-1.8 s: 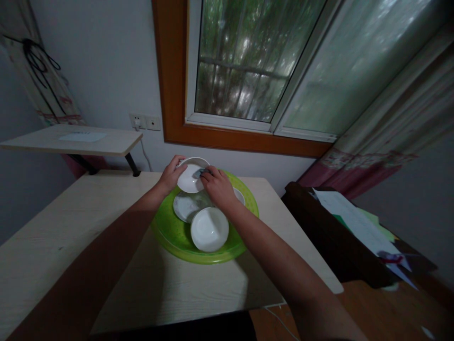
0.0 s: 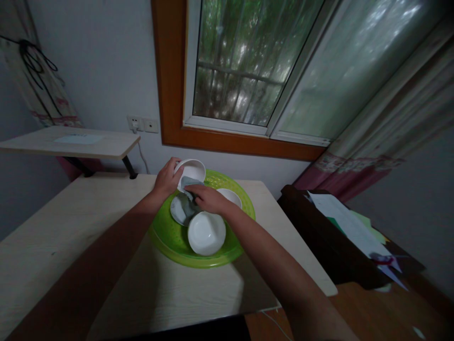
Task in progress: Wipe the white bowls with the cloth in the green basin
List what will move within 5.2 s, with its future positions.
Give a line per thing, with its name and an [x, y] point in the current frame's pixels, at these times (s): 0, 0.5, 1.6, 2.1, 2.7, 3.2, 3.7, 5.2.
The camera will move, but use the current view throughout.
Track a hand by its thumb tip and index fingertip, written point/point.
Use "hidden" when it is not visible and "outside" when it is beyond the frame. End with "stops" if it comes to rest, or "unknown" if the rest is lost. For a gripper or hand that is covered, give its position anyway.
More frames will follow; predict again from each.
grey cloth: [189, 189] [195, 185] [187, 195] [196, 186] [185, 203] [190, 202] [188, 199] [205, 183]
right hand: [198, 199]/[185, 188] [201, 196]/[192, 182] [187, 199]/[181, 187] [191, 194]/[193, 185] [186, 201]/[184, 189] [189, 196]/[191, 188] [188, 199]/[186, 186] [207, 183]/[201, 180]

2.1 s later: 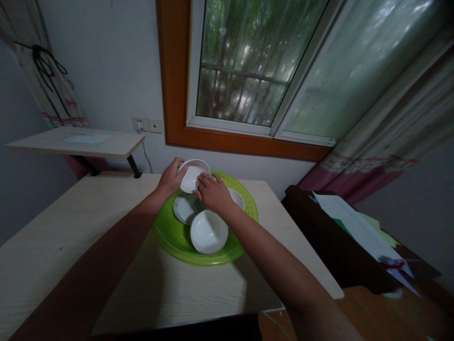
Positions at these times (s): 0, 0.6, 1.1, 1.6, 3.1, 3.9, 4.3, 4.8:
grey cloth: [199, 185] [188, 202] [193, 201] [191, 198] [208, 182] [186, 205] [195, 194] [186, 204]
right hand: [194, 193]/[196, 184] [189, 200]/[187, 188] [192, 195]/[194, 187] [191, 198]/[189, 185] [210, 183]/[204, 179] [192, 195]/[186, 188] [194, 194]/[196, 185] [189, 201]/[184, 188]

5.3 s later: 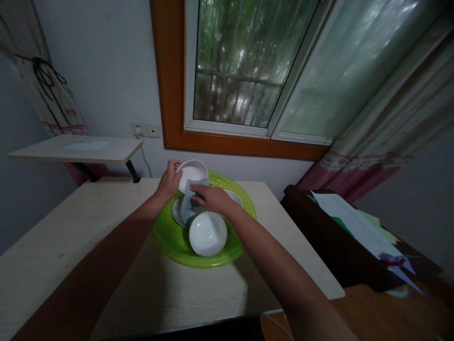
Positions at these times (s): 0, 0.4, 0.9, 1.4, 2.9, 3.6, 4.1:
white bowl with red pattern: [192, 176] [192, 177] [192, 180] [193, 179] [193, 181] [195, 187] [191, 185]
grey cloth: [190, 198] [205, 182] [203, 187] [187, 201] [209, 184] [210, 188] [204, 190]
left hand: [181, 171]/[180, 164] [181, 177]/[183, 162] [183, 170]/[182, 169] [184, 171]/[184, 168] [185, 170]/[187, 172] [188, 177]/[195, 171] [183, 179]/[191, 174]
right hand: [195, 199]/[189, 187] [206, 185]/[201, 183] [206, 189]/[198, 183] [199, 206]/[182, 190] [208, 177]/[205, 170] [205, 190]/[204, 179] [192, 195]/[200, 182]

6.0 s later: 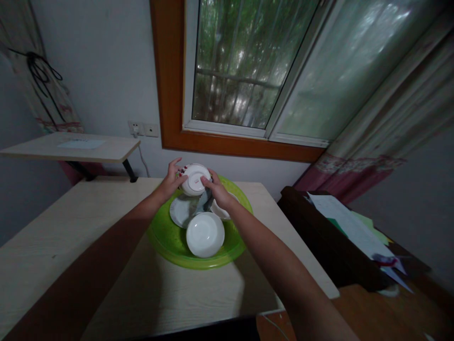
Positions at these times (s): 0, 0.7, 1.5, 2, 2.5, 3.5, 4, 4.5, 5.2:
white bowl with red pattern: [195, 179] [186, 177] [182, 173] [184, 176] [185, 177] [181, 175] [187, 180] stops
grey cloth: [205, 199] [205, 194] [195, 204] [197, 205] [196, 203] [191, 198] [210, 191] [197, 182] [193, 177]
right hand: [203, 177]/[204, 169] [209, 176]/[209, 170] [198, 203]/[188, 204] [200, 207]/[190, 205] [201, 210]/[196, 210] [202, 189]/[202, 188] [210, 175]/[212, 178] [197, 185]/[192, 178] [194, 187]/[190, 172]

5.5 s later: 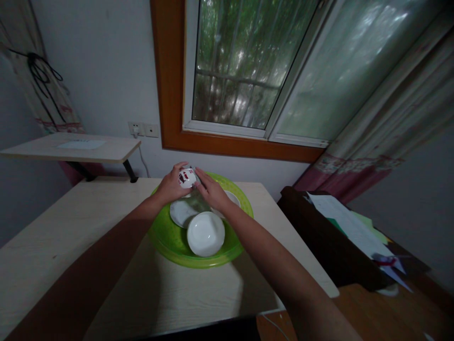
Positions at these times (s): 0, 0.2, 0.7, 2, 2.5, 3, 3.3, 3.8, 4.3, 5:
white bowl with red pattern: [188, 178] [189, 178] [188, 179] [192, 178] [189, 179] [190, 174] [193, 176] [179, 202] [175, 206] [174, 208]
grey cloth: [196, 178] [202, 183] [194, 179] [207, 177] [190, 177] [205, 174] [210, 178] [198, 198] [185, 198] [187, 201]
left hand: [190, 188]/[186, 163] [190, 188]/[185, 163] [191, 190]/[187, 164] [193, 189]/[187, 172] [193, 189]/[187, 175] [193, 185]/[186, 169] [194, 188]/[188, 171] [185, 215]/[174, 194] [182, 216]/[172, 197] [182, 219]/[173, 199]
right hand: [195, 184]/[193, 171] [199, 181]/[198, 172] [191, 191]/[187, 175] [197, 187]/[204, 165] [194, 190]/[187, 174] [202, 176]/[201, 164] [206, 182]/[206, 166] [194, 210]/[196, 185] [184, 225]/[182, 197] [186, 223]/[181, 198]

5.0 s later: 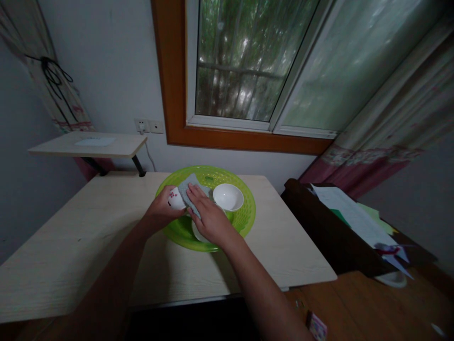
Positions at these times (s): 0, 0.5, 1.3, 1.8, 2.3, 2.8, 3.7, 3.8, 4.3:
grey cloth: [191, 191] [191, 192] [188, 195] [189, 193] [202, 195] [191, 195] [202, 196] [202, 196] [198, 193]
right hand: [190, 211]/[186, 189] [191, 208]/[188, 189] [187, 211]/[184, 190] [190, 214]/[186, 192] [198, 205]/[197, 191] [191, 217]/[187, 195] [198, 205]/[198, 188] [200, 205]/[199, 188] [196, 208]/[194, 187]

